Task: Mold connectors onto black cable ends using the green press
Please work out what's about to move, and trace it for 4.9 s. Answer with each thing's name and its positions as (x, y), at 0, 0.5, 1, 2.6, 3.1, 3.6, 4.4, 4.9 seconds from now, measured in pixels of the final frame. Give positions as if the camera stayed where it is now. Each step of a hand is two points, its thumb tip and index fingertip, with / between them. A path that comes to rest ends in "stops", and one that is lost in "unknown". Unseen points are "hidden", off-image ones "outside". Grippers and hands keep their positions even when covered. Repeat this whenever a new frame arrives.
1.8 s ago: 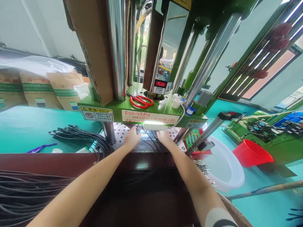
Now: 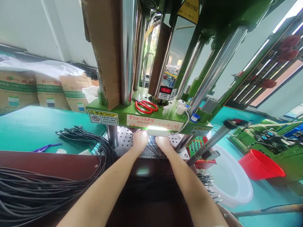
bunch of black cables with connectors: (154, 148) (155, 152) (155, 150) (152, 149) (154, 151) (152, 158) (152, 160) (155, 149)
left hand: (145, 133)/(146, 134) (151, 135)/(152, 136) (150, 134)/(151, 135) (147, 138)/(144, 132) (146, 137)/(143, 132) (136, 129)/(138, 127) (139, 132)/(141, 130) (147, 139)/(145, 132)
right hand: (158, 135)/(156, 133) (153, 133)/(152, 135) (153, 133)/(150, 134) (148, 137)/(151, 135) (145, 136)/(146, 135) (142, 136)/(141, 134) (142, 132)/(142, 133) (155, 138)/(156, 138)

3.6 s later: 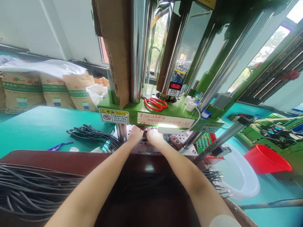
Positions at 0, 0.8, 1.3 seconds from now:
bunch of black cables with connectors: (160, 156) (161, 157) (163, 147)
left hand: (143, 127)/(145, 125) (147, 130)/(148, 128) (155, 137)/(153, 130)
right hand: (149, 134)/(148, 132) (149, 130)/(149, 131) (163, 135)/(163, 135)

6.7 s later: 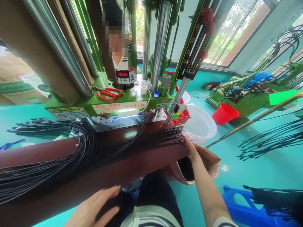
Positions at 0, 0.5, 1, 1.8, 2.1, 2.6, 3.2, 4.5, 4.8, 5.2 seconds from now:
bunch of black cables with connectors: hidden (176, 141) (167, 132) (184, 142) (189, 134) (188, 133) (192, 134) (190, 135) (182, 148) (159, 158)
left hand: (114, 209)/(116, 190) (151, 152)/(150, 150) (147, 139)/(146, 135) (172, 160)/(172, 153) (185, 137)/(183, 140) (185, 135)/(181, 137) (190, 139)/(184, 141) (190, 140)/(185, 143) (183, 156)/(179, 159) (167, 158)/(167, 163)
right hand: (185, 136)/(178, 134) (192, 137)/(190, 132) (185, 155)/(181, 163) (184, 133)/(179, 133) (191, 134)/(190, 129) (193, 132)/(195, 134) (202, 131)/(201, 130) (208, 130)/(198, 133) (184, 140)/(176, 138) (159, 150)/(151, 147)

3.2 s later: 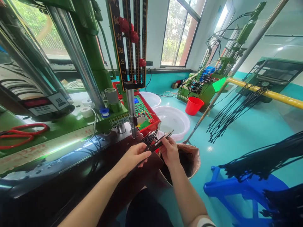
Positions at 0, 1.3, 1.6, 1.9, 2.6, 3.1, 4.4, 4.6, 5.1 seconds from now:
bunch of black cables with connectors: (154, 144) (153, 145) (146, 165) (120, 191) (108, 181) (95, 185) (114, 171) (123, 170) (124, 171)
metal connector jig bar: hidden hidden hidden hidden (71, 165) (93, 157) (130, 149) (128, 149) (127, 152)
left hand: (152, 151)/(148, 154) (153, 151)/(150, 156) (149, 174)/(148, 178) (130, 187)/(133, 191) (111, 174)/(119, 178) (99, 177)/(106, 179) (120, 165)/(124, 170) (132, 164)/(130, 171) (133, 164)/(132, 172)
right hand: (163, 137)/(163, 136) (170, 132)/(163, 139) (145, 155)/(138, 156) (117, 182)/(108, 180) (110, 154)/(102, 156) (118, 152)/(114, 148) (138, 159)/(136, 151) (139, 160)/(136, 151) (138, 161)/(134, 153)

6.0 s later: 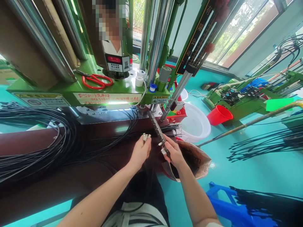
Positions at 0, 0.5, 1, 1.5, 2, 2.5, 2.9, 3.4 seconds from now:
bunch of black cables with connectors: (146, 140) (148, 143) (146, 145) (147, 149) (150, 151) (148, 152) (146, 152) (147, 155)
metal connector jig bar: (158, 131) (152, 132) (153, 133) (148, 135) (151, 132) (149, 135) (149, 135) (147, 139)
left hand: (152, 137)/(149, 142) (157, 142)/(152, 148) (150, 137)/(147, 142) (150, 139)/(147, 144) (136, 131)/(138, 136) (145, 137)/(143, 142) (139, 134)/(138, 145) (142, 137)/(137, 151)
right hand: (165, 142)/(162, 133) (161, 145)/(157, 136) (163, 145)/(159, 137) (159, 148)/(155, 138) (163, 145)/(158, 137) (160, 148)/(155, 139) (162, 147)/(156, 139) (162, 150)/(155, 141)

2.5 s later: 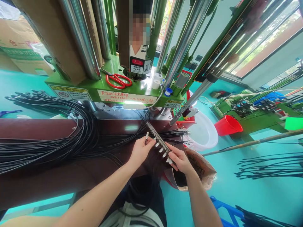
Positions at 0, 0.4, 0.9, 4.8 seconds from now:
bunch of black cables with connectors: (156, 156) (155, 155) (156, 158) (139, 135)
metal connector jig bar: (159, 139) (160, 139) (158, 142) (130, 127)
left hand: (156, 140)/(153, 145) (151, 137)/(148, 147) (153, 140)/(147, 154) (143, 109)/(143, 104)
right hand: (169, 153)/(164, 143) (171, 153)/(165, 143) (171, 155)/(164, 146) (146, 98)/(146, 97)

